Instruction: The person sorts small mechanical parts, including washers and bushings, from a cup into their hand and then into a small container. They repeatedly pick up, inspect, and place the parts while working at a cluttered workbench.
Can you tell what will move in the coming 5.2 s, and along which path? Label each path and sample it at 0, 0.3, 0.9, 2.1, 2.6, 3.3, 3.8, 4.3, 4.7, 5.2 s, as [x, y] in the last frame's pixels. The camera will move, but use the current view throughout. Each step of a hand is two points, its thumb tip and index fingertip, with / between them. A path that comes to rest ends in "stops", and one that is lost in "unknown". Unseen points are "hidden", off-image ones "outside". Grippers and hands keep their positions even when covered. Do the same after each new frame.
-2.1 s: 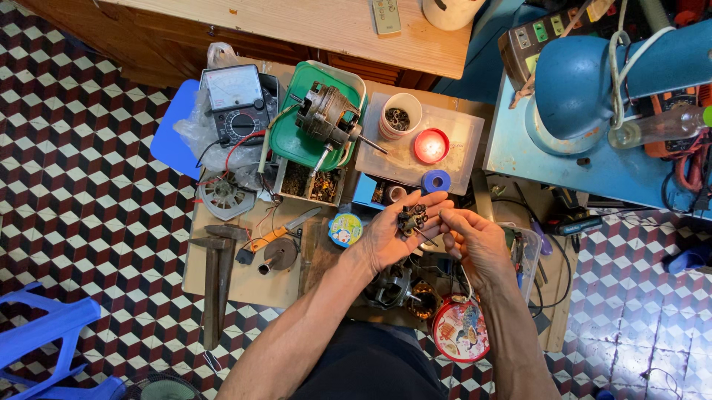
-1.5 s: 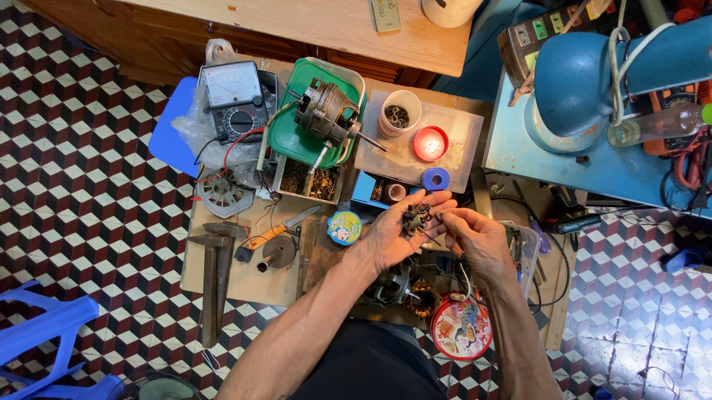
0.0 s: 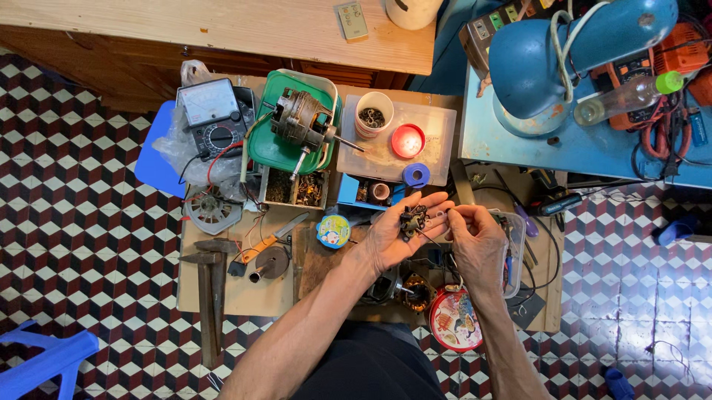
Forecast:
handful of small washers, bushings and a pin: [413, 221] [414, 223] [408, 233] [436, 262] [447, 270] [436, 262] [400, 226] [357, 206] [351, 202] [351, 212]
dark metal washer: [451, 211] [464, 217] [482, 245] [522, 282] [524, 293] [508, 288] [473, 249] [421, 194] [409, 183] [410, 194]
left hand: [416, 193]/[442, 196] [418, 195]/[444, 199] [416, 205]/[442, 210] [452, 238]/[472, 245] [466, 248]/[484, 255] [453, 239]/[474, 245] [407, 199]/[432, 200] [353, 179]/[378, 175] [347, 175]/[372, 172] [347, 183]/[373, 180]
right hand: [454, 212]/[453, 210] [473, 220]/[467, 217] [492, 243]/[485, 244] [516, 286]/[508, 285] [521, 302]/[513, 298] [513, 294]/[503, 290] [496, 248]/[472, 238] [432, 195]/[422, 185] [423, 189]/[418, 179] [420, 201]/[417, 191]

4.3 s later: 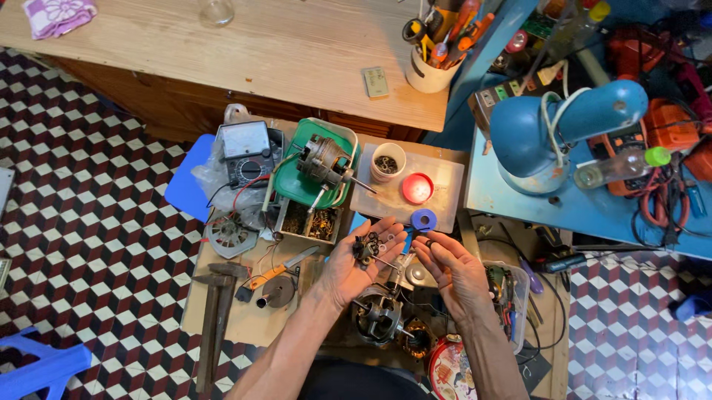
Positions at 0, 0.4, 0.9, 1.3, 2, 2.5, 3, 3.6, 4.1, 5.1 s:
handful of small washers, bushings and a pin: [367, 248] [361, 243] [361, 252] [373, 258] [383, 259] [381, 263] [376, 260] [381, 254] [387, 256] [395, 258]
dark metal washer: [428, 242] [418, 231] [418, 241] [425, 250] [401, 230] [402, 230] [394, 230] [395, 224] [402, 225] [409, 226]
left hand: [365, 222]/[389, 221] [360, 218]/[384, 218] [360, 225]/[384, 225] [375, 231]/[398, 233] [390, 233]/[403, 235] [391, 234]/[402, 237] [385, 231]/[396, 234] [384, 220]/[403, 223] [394, 224]/[409, 228] [401, 224]/[417, 231]
right hand: [438, 244]/[430, 234] [430, 237]/[426, 228] [426, 248]/[424, 239] [435, 253]/[436, 242] [408, 238]/[407, 228] [408, 238]/[406, 231] [402, 237]/[399, 228] [396, 252]/[399, 241] [399, 253]/[400, 242] [420, 253]/[421, 248]

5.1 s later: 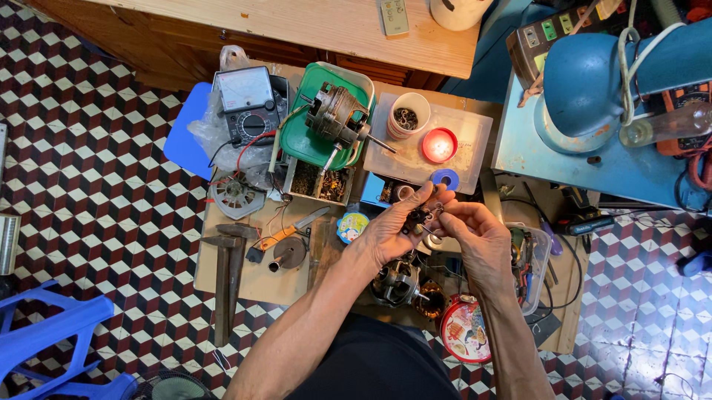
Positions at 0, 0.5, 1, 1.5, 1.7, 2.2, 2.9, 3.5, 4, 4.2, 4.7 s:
left hand: [426, 184]/[443, 191] [428, 187]/[444, 190] [427, 188]/[445, 192] [427, 188]/[443, 191] [425, 189]/[443, 191] [426, 191]/[442, 193] [430, 191]/[443, 193] [428, 193]/[444, 196] [430, 197]/[441, 197] stops
right hand: [447, 216]/[447, 210] [448, 218]/[446, 207] [456, 215]/[453, 207] [460, 216]/[456, 206] [460, 216]/[455, 206] [454, 213]/[450, 205] [456, 213]/[450, 205] [457, 208]/[453, 198] [449, 201]/[443, 194] [447, 203]/[443, 195] [451, 203]/[453, 193]

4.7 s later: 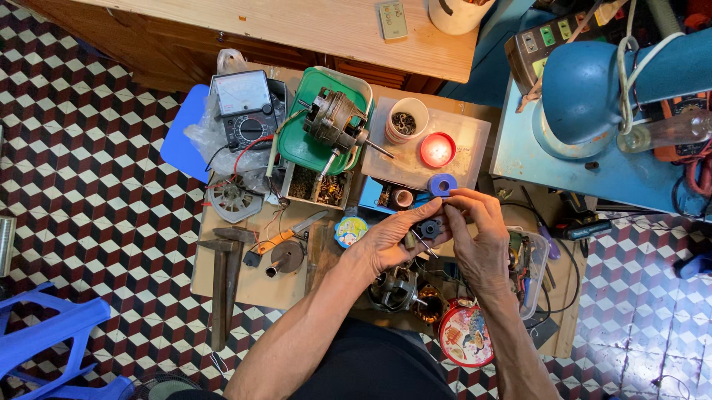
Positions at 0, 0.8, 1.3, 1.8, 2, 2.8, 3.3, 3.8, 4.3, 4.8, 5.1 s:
handful of small washers, bushings and a pin: [423, 232] [406, 217] [420, 201] [425, 197] [423, 200] [428, 206] [435, 206] [434, 206] [431, 202] stops
dark metal washer: [443, 199] [491, 174] [520, 158] stops
small brass bushing: hidden hidden hidden hidden hidden [418, 219] [426, 221] [425, 222] [450, 223] [465, 219] [467, 219]
left hand: [433, 202]/[442, 206] [407, 188]/[423, 193] [419, 174]/[440, 175] [419, 172]/[450, 167] [416, 174]/[447, 169] [417, 181]/[448, 176] [422, 182]/[457, 178] [418, 180]/[454, 177] [414, 179]/[451, 172] [411, 180]/[446, 174] [410, 180]/[445, 175]
right hand: [449, 210]/[451, 200] [534, 154]/[538, 148] [544, 160]/[543, 157] [460, 220]/[460, 211] [444, 227]/[449, 216] [449, 222]/[458, 208] [429, 231]/[436, 217] [426, 233]/[433, 217] [461, 229]/[450, 219] [478, 225]/[466, 217] [480, 223]/[467, 217]

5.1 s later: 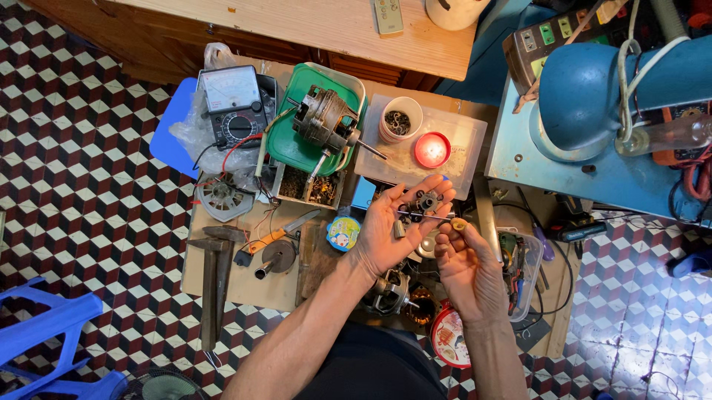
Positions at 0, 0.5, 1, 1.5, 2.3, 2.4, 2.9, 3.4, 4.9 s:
handful of small washers, bushings and a pin: [417, 208] [414, 208] [403, 217] [407, 249] [407, 265] [406, 264] [405, 249] [412, 210] [429, 197]
small brass bushing: [458, 224] [458, 228] [468, 248] [456, 307] [460, 302] [463, 299] [451, 285] [450, 239] hidden
left hand: [401, 183]/[437, 179] [399, 183]/[434, 178] [390, 194]/[424, 188] [399, 222]/[433, 222] [399, 236]/[435, 238] [400, 233]/[435, 236] [396, 223]/[428, 222] [399, 192]/[431, 182] [414, 178]/[446, 170]
right hand: [472, 229]/[459, 222] [471, 234]/[457, 221] [481, 257]/[469, 244] [464, 311]/[460, 300] [464, 317]/[462, 293] [468, 314]/[462, 291] [461, 297]/[453, 282] [464, 244]/[445, 234] [431, 206]/[425, 208]

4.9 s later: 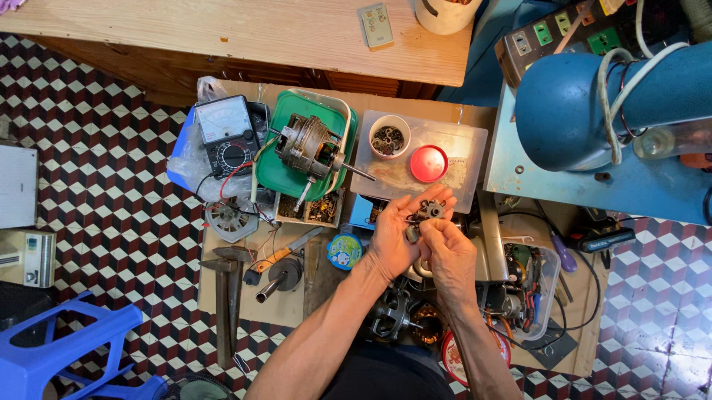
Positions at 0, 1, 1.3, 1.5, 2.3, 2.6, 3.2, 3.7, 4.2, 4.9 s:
handful of small washers, bushings and a pin: [425, 216] [423, 225] [392, 232] [344, 246] [292, 261] [290, 260] [300, 253] [309, 247] stops
left hand: [408, 196]/[441, 186] [414, 201]/[438, 199] [383, 209]/[406, 206] [332, 227]/[355, 217] [277, 247]/[291, 231] [273, 248]/[289, 231] [285, 240]/[303, 225] [291, 232]/[310, 217] [295, 232]/[314, 218] [299, 231]/[318, 219]
right hand: [427, 225]/[421, 227] [546, 177]/[540, 178] [547, 191]/[539, 191] [456, 225]/[453, 221] [367, 220]/[375, 222] [368, 218]/[375, 220] [395, 215]/[395, 222] [380, 221]/[374, 214] [384, 226]/[380, 222] [373, 233]/[372, 224]

